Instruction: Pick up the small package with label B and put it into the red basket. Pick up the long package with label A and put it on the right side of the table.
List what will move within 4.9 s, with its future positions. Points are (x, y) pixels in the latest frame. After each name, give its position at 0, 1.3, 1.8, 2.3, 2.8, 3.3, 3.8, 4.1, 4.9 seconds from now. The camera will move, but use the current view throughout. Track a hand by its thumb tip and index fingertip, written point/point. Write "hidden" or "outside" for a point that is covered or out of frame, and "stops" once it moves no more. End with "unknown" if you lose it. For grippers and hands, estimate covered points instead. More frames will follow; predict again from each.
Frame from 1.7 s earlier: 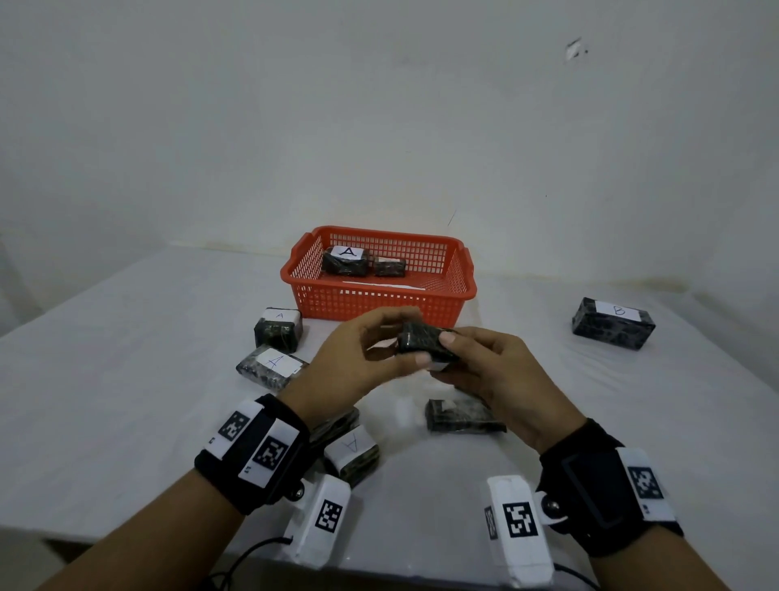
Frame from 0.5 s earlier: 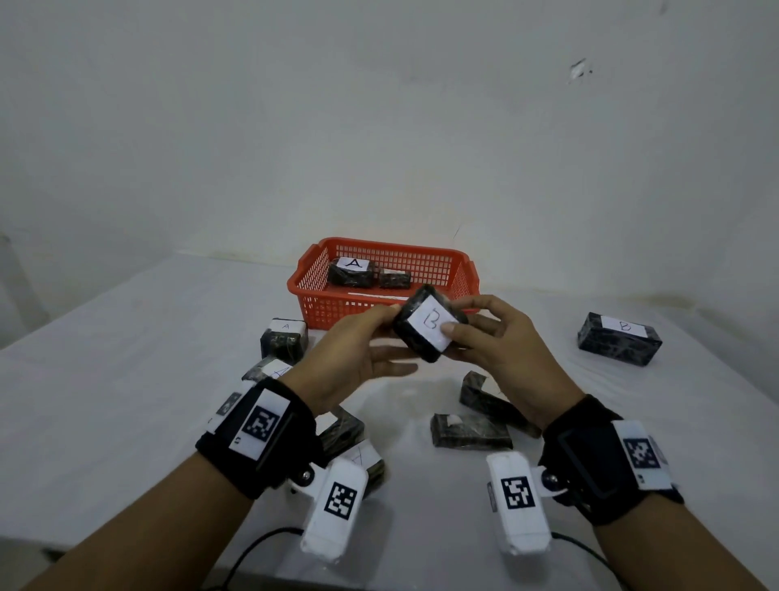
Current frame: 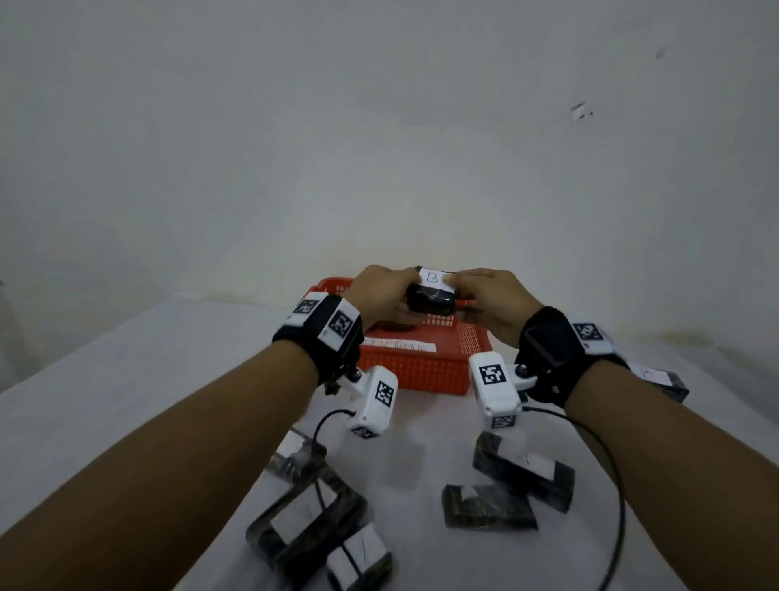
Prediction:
small dark package labeled B: (432, 292) hidden (427, 320) stops
long flat dark package labeled A: (293, 453) (293, 453) (293, 453) (293, 453) (293, 453) (293, 453) (289, 445) (296, 443) (336, 402)

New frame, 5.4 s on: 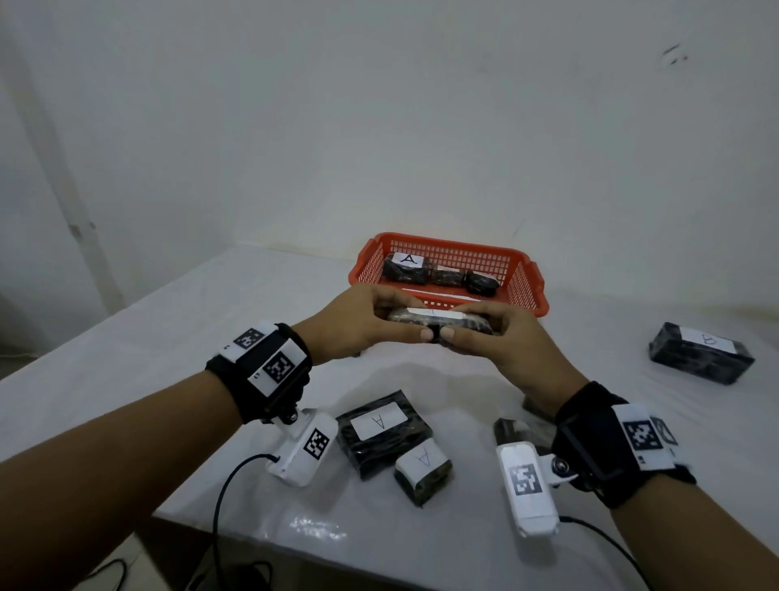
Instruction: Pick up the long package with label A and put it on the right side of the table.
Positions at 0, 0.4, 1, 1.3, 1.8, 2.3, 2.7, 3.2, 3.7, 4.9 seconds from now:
long flat dark package labeled A: (441, 322) (457, 323) (461, 332) (464, 336) (466, 338) (461, 345) (464, 346) (462, 351) (465, 351) (470, 353)
left hand: (427, 331)/(425, 314) (436, 325)/(442, 314) (438, 342)/(442, 310) (444, 353)/(449, 322) (447, 350)/(450, 323) (442, 358)/(445, 327) (441, 361)/(445, 328) (439, 377)/(445, 324) (441, 345)/(448, 332) (442, 346)/(445, 336)
right hand: (450, 333)/(447, 316) (466, 327)/(461, 313) (474, 357)/(473, 320) (471, 345)/(471, 327) (478, 353)/(475, 326) (478, 364)/(478, 332) (485, 368)/(480, 335) (479, 350)/(475, 333) (481, 340)/(471, 333) (491, 343)/(480, 332)

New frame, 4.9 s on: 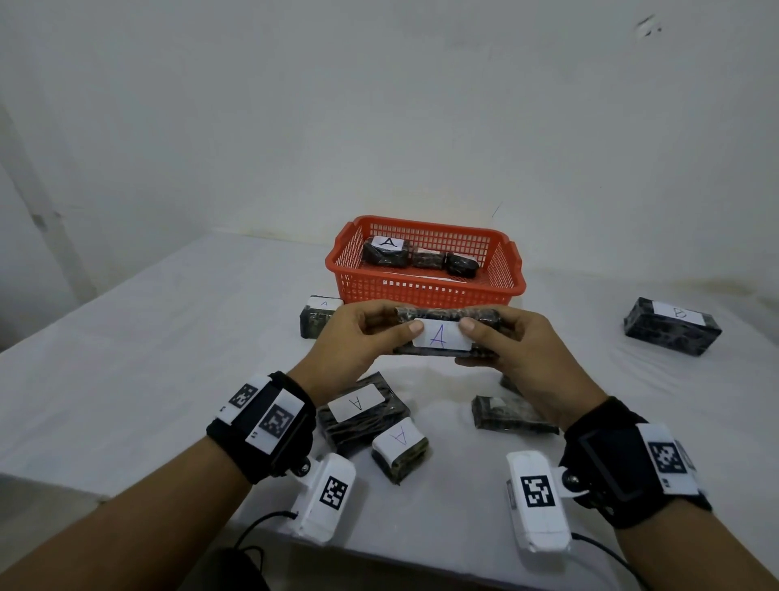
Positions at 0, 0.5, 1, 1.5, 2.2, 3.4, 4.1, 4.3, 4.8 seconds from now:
long flat dark package labeled A: (447, 333) (446, 327) (446, 329) (453, 332) (448, 339) (457, 345) (459, 344) (462, 345) (455, 334)
left hand: (416, 326)/(420, 316) (423, 330)/(428, 313) (419, 336)/(423, 313) (429, 345)/(431, 320) (431, 346)/(428, 308) (426, 338)/(437, 316) (436, 363)/(439, 325) (445, 368)/(443, 326) (429, 335)/(442, 320)
right hand: (465, 321)/(455, 310) (472, 325)/(456, 317) (466, 340)/(460, 313) (455, 349)/(461, 317) (462, 340)/(458, 319) (469, 338)/(464, 319) (485, 334)/(467, 328) (486, 342)/(469, 330) (515, 325)/(484, 320)

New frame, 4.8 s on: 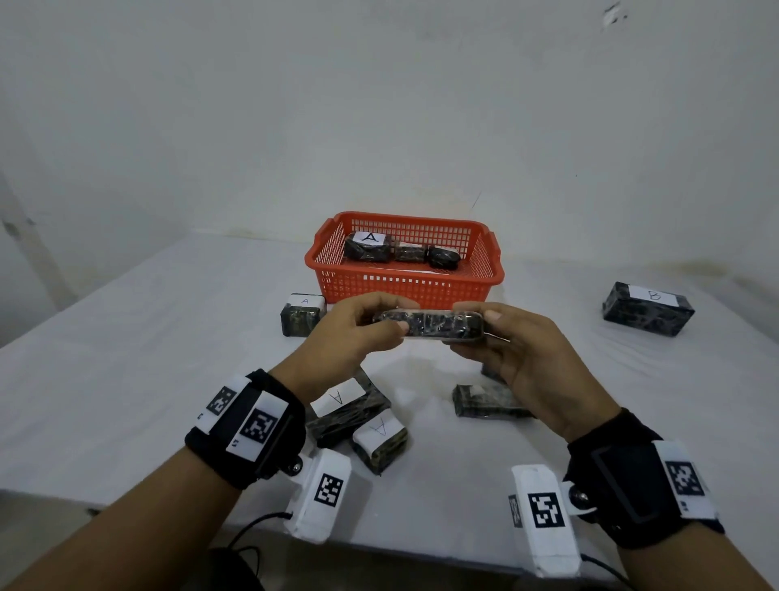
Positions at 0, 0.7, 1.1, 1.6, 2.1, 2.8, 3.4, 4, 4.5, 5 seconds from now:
long flat dark package labeled A: (430, 324) (432, 332) (431, 333) (439, 336) (438, 337) (436, 336) (437, 342) (441, 329) (438, 331) (446, 338)
left hand: (403, 327)/(417, 312) (399, 333)/(427, 311) (431, 347)/(422, 307) (435, 354)/(424, 307) (429, 359)/(413, 301) (432, 374)/(416, 306) (432, 331)/(427, 296) (442, 336)/(437, 309) (445, 344)/(441, 323) (440, 347)/(437, 315)
right hand: (487, 313)/(458, 310) (455, 323)/(434, 315) (449, 348)/(438, 317) (458, 338)/(442, 316) (447, 359)/(444, 314) (449, 373)/(441, 309) (444, 343)/(441, 313) (452, 326)/(442, 320) (453, 342)/(440, 316) (452, 350)/(445, 313)

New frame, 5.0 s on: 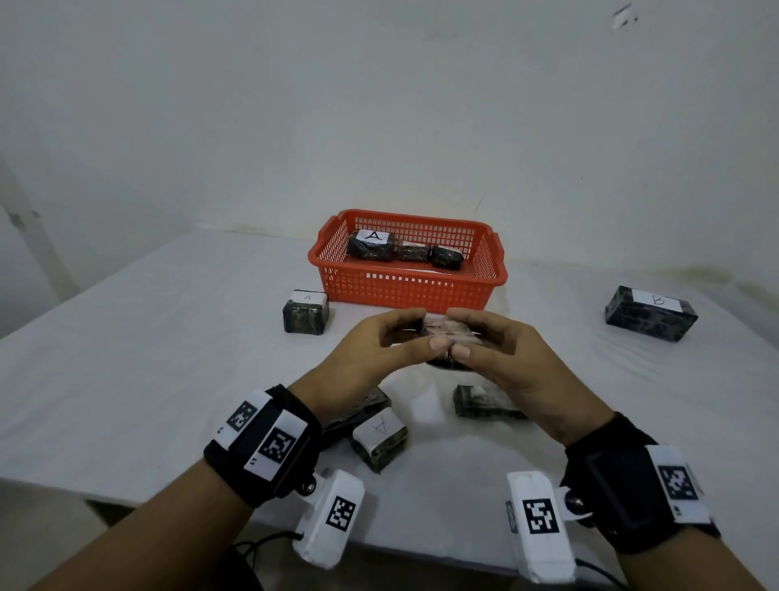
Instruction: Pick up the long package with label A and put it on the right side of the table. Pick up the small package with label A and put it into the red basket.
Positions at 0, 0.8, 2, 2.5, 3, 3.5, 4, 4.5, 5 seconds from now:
long flat dark package labeled A: (449, 338) (446, 327) (461, 329) (599, 336) outside outside outside outside (776, 362)
left hand: (444, 346)/(441, 314) (443, 351)/(441, 311) (448, 325)/(461, 318) (537, 300)/(534, 302) (710, 339)/(687, 342) (710, 359)/(711, 351) (707, 357)/(708, 354) (717, 344)/(724, 335) (624, 301)/(609, 305)
right hand: (456, 350)/(449, 312) (451, 348)/(448, 305) (464, 370)/(465, 312) (606, 335)/(593, 332) outside outside outside outside (655, 311)/(670, 279)

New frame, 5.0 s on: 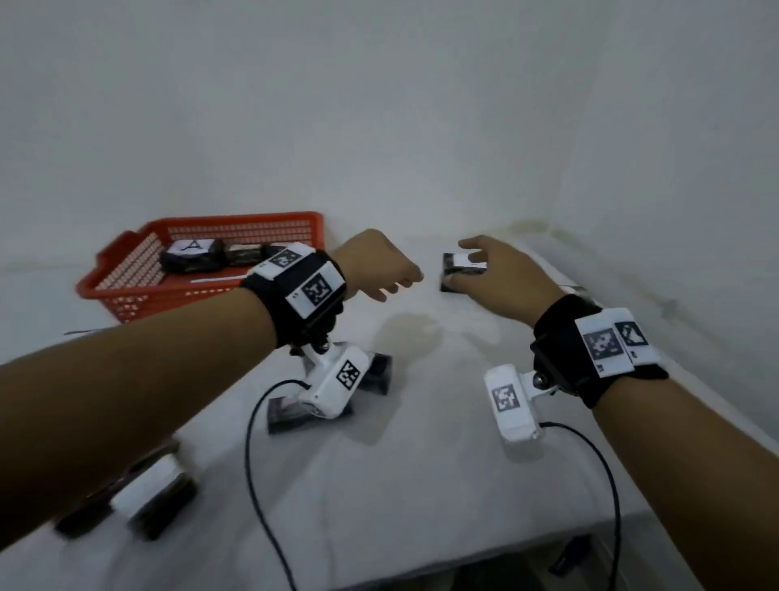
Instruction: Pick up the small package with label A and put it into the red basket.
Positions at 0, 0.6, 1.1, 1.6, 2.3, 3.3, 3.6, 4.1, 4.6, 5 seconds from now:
long flat dark package labeled A: (534, 305) (463, 324) stops
small dark package labeled A: (155, 497) (155, 497) (149, 504) (135, 403) (159, 357) (171, 368) (179, 372) (183, 383) (191, 385) (187, 374)
left hand: (417, 272)/(410, 278) (154, 399)/(158, 381) (150, 488)/(134, 471) (129, 427)/(141, 392) (138, 368)/(149, 346) (161, 393)/(159, 359) (163, 387)/(171, 352) (165, 389)/(170, 364) (174, 401)/(176, 371) (161, 383)/(177, 364)
right hand: (443, 278)/(459, 243) (156, 445)/(166, 362) (159, 521)/(148, 470) (141, 414)/(145, 384) (165, 364)/(173, 342) (179, 388)/(192, 350) (185, 379)/(196, 352) (195, 381)/(200, 362) (204, 360)/(203, 364) (201, 375)/(207, 358)

